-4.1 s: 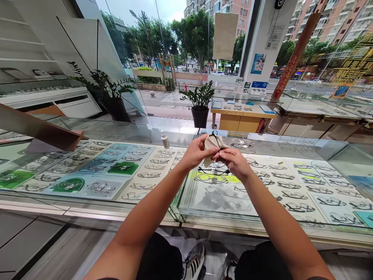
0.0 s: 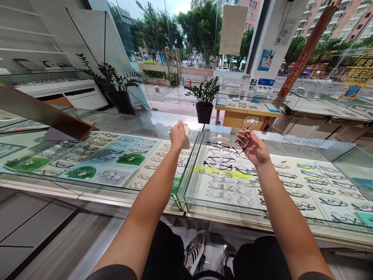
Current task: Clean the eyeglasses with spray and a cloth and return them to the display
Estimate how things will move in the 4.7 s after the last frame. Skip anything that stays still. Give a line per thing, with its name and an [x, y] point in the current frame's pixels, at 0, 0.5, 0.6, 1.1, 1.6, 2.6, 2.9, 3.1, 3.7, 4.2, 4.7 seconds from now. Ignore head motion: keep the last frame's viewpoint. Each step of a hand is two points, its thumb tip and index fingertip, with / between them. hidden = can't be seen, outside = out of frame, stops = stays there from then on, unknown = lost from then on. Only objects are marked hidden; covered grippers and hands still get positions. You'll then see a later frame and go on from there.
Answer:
beige cleaning cloth: [185, 138] [190, 149] stops
black-framed eyeglasses: [248, 131] [246, 132] [246, 132] [244, 133] [237, 136] [236, 137] [237, 135] [239, 135] [248, 123] [235, 104] [237, 93]
small spray bottle: hidden hidden hidden [170, 130] [200, 134] [181, 131] hidden hidden hidden hidden hidden
left hand: [182, 122]/[187, 128] [180, 127]/[180, 124] [178, 127]/[169, 121] [176, 131]/[174, 130] [196, 119]/[202, 139] [185, 130]/[184, 131] unknown
right hand: [250, 133]/[246, 132] [249, 134]/[245, 133] [249, 134]/[244, 133] [248, 135]/[243, 134] [232, 141]/[228, 144] [232, 140]/[229, 145] [236, 138]/[233, 144] [240, 139]/[238, 145] [252, 122]/[255, 134] [262, 100]/[249, 108] [250, 103]/[258, 91]

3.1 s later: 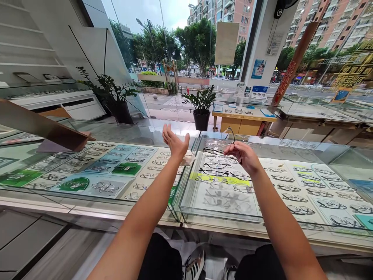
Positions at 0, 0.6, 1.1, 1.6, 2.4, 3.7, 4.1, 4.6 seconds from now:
black-framed eyeglasses: [232, 142] [238, 131] [225, 114] [226, 103] [228, 95] stops
left hand: [187, 136]/[171, 125] [228, 141]/[230, 117] [216, 125]/[212, 104] [213, 112]/[206, 98] [216, 105]/[203, 86] [216, 105]/[204, 90] [216, 107]/[204, 88] [214, 107]/[198, 89]
right hand: [233, 145]/[232, 151] [242, 130]/[245, 141] [248, 109]/[239, 117] [239, 112]/[246, 101] [239, 107]/[248, 93] [240, 108]/[247, 94] [239, 107]/[246, 91] [234, 109]/[241, 93]

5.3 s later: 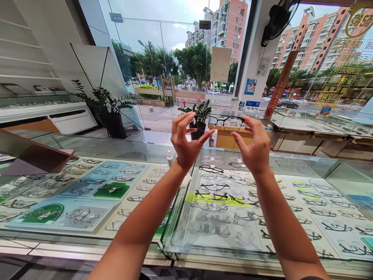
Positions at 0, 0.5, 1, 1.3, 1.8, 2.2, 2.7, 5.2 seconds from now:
black-framed eyeglasses: [224, 121] [225, 122] [225, 123] [225, 124] [226, 127] [225, 136] [227, 148] hidden
left hand: [214, 132]/[195, 114] [215, 132]/[197, 113] [213, 132]/[198, 115] [216, 133]/[202, 117] [217, 134]/[206, 119] [224, 145]/[218, 126] [225, 152]/[222, 127] [246, 187]/[244, 186]
right hand: [235, 133]/[239, 115] [242, 128]/[242, 118] [247, 125]/[245, 123] [250, 125]/[247, 124] [251, 125]/[249, 123] [235, 138]/[235, 139] [229, 149]/[231, 150] unknown

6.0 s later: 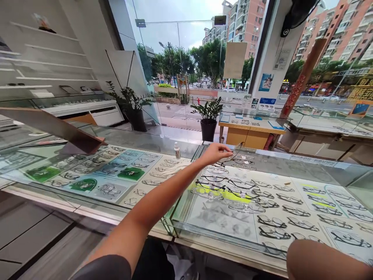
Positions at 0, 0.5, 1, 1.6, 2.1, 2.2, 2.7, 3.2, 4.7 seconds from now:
thin metal-framed eyeglasses: [236, 152] [207, 151] [213, 159] [214, 157] [213, 156] [214, 156] [214, 157] [213, 155] [217, 157]
left hand: [234, 155]/[231, 155] [204, 151]/[204, 152] [212, 160]/[212, 161] [213, 162]/[212, 163] [211, 159]/[210, 160] [211, 160]/[210, 161] [212, 160]/[211, 161] [210, 158]/[207, 160] [213, 162]/[211, 164]

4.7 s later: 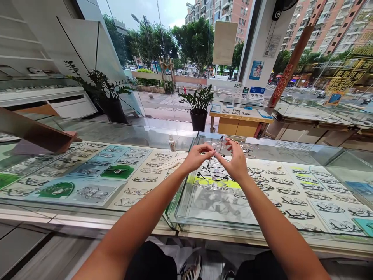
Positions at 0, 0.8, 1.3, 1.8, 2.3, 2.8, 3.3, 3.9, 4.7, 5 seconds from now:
small spray bottle: [172, 144] [172, 144] [172, 144] [172, 144] [172, 144] [172, 144] [172, 142] [191, 145] [201, 154] [193, 147]
thin metal-framed eyeglasses: [220, 146] [220, 146] [218, 144] [220, 146] [233, 141] [233, 143] [234, 145] [218, 149] [213, 150] [222, 146]
left hand: [217, 152]/[214, 155] [210, 144]/[207, 147] [208, 141]/[204, 143] [217, 152]/[216, 153] [191, 133]/[188, 136] [163, 130]/[165, 134] [180, 144]/[174, 141] [184, 128]/[195, 150] [205, 142]/[201, 158] [210, 147]/[202, 163]
right hand: [216, 153]/[223, 140] [223, 152]/[230, 140] [220, 152]/[228, 142] [212, 157]/[211, 155] [222, 150]/[222, 143] [224, 148]/[224, 142] [224, 149]/[224, 142] [213, 156]/[210, 152] [209, 164]/[202, 164] [217, 154]/[210, 151]

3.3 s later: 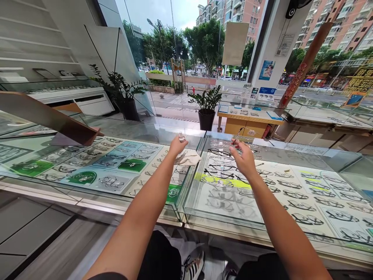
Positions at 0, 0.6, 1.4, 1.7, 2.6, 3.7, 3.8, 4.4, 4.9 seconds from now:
beige cleaning cloth: [189, 158] [189, 158] [189, 158] [189, 158] [189, 158] [188, 160] [189, 159] [188, 146] [208, 140]
small spray bottle: [182, 139] [200, 142] [209, 151] [200, 145] [183, 132] [177, 140] stops
thin metal-framed eyeglasses: [241, 144] [225, 147] [220, 148] [228, 144] [233, 142] [235, 142] [236, 142] [235, 141] [228, 145]
left hand: [189, 141]/[183, 138] [194, 126]/[203, 148] [213, 140]/[208, 155] [217, 144]/[209, 160] [187, 137]/[186, 135] [195, 158]/[193, 152] [195, 156]/[192, 152] [195, 138]/[190, 141] [197, 127]/[196, 130]
right hand: [231, 147]/[230, 141] [220, 154]/[217, 149] [215, 161]/[209, 161] [223, 151]/[217, 148] [228, 148]/[222, 146] [229, 148]/[223, 146] [229, 148]/[223, 146] [227, 149]/[222, 147] [223, 153]/[216, 151]

